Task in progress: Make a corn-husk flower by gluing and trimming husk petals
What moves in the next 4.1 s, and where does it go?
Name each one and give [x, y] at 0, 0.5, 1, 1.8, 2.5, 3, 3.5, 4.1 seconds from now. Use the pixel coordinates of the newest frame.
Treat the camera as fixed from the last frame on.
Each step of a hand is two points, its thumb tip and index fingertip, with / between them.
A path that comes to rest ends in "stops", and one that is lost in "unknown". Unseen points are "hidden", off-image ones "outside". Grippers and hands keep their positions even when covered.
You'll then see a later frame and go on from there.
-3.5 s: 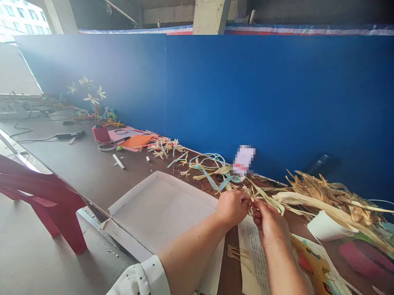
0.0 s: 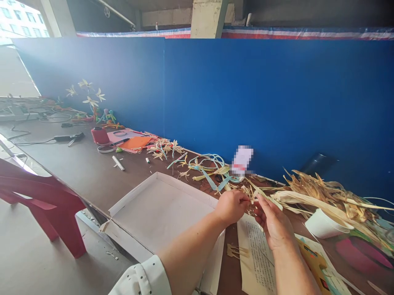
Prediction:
small corn-husk flower: [253, 199] [253, 199] [251, 198] [249, 187] [253, 190] [256, 191] stops
left hand: [247, 202]/[250, 204] [246, 202]/[251, 204] [247, 203]/[248, 206] [252, 191]/[249, 194] [256, 194]/[252, 194] [255, 195]/[252, 193] [257, 200]/[256, 201] [258, 201]/[255, 200]

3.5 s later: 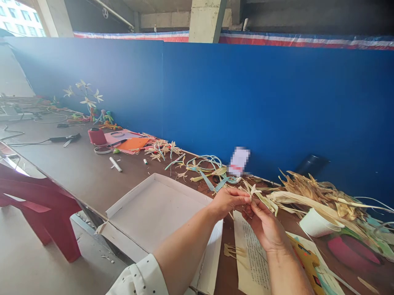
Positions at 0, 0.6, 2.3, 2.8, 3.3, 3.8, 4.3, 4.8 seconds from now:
small corn-husk flower: [252, 192] [253, 193] [245, 186] [245, 186] [240, 184] stops
left hand: [252, 200]/[252, 201] [254, 201]/[251, 200] [246, 191]/[244, 190] [247, 191]/[245, 191] [242, 186]/[240, 186] stops
right hand: [252, 201]/[250, 201] [253, 203]/[250, 201] [257, 216]/[256, 217] [256, 210]/[257, 215] [256, 214]/[253, 214] [252, 205]/[254, 206] [231, 199]/[230, 204] [239, 201]/[240, 206]

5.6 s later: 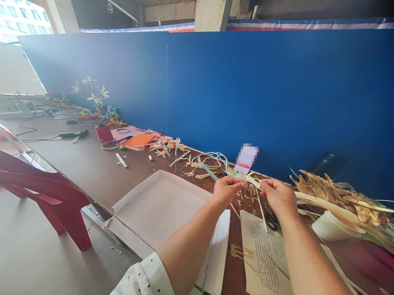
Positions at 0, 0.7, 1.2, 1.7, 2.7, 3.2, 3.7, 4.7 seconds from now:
small corn-husk flower: [248, 179] [249, 180] [248, 181] [248, 182] [251, 183] [254, 186] [257, 189] [254, 189]
left hand: [248, 183]/[244, 182] [247, 183]/[245, 183] [248, 183]/[245, 183] [248, 185]/[245, 184] [251, 187]/[248, 187] [253, 191]/[249, 190] [258, 194]/[252, 194] [254, 195]/[250, 194]

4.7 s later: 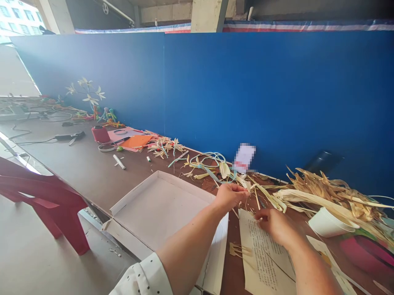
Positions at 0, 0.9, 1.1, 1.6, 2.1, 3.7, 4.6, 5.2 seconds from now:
small corn-husk flower: [252, 188] [252, 187] [252, 188] [253, 188] [252, 188] [261, 195] [259, 194] [261, 198]
left hand: [252, 193]/[248, 193] [252, 194]/[248, 193] [252, 194]/[248, 193] [252, 194]/[248, 194] [252, 193]/[249, 194] [262, 201]/[255, 201] [261, 198]/[255, 199] [259, 202]/[256, 199]
right hand: [261, 221]/[257, 219] [260, 213]/[262, 218] [265, 205]/[265, 210] [260, 226]/[260, 224] [262, 214]/[263, 218] unknown

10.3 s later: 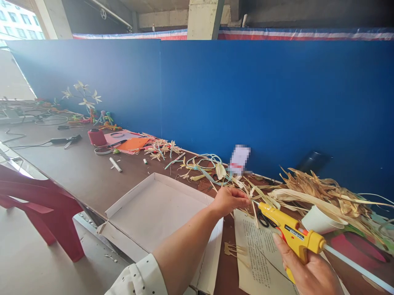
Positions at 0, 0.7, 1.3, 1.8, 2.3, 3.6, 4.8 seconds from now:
small corn-husk flower: [252, 197] [252, 197] [248, 191] [237, 180] [237, 177] stops
yellow hot glue gun: [292, 231] [292, 230] [282, 217] [267, 185] [261, 188] stops
left hand: [256, 202]/[250, 201] [255, 202]/[250, 201] [249, 195]/[244, 195] [237, 180]/[234, 182] [237, 174]/[234, 176] stops
right hand: [275, 239]/[278, 249] [276, 239]/[276, 245] [269, 224]/[271, 232] [256, 191]/[258, 189] [251, 192]/[254, 193] [249, 193]/[252, 194] [248, 193]/[252, 197]

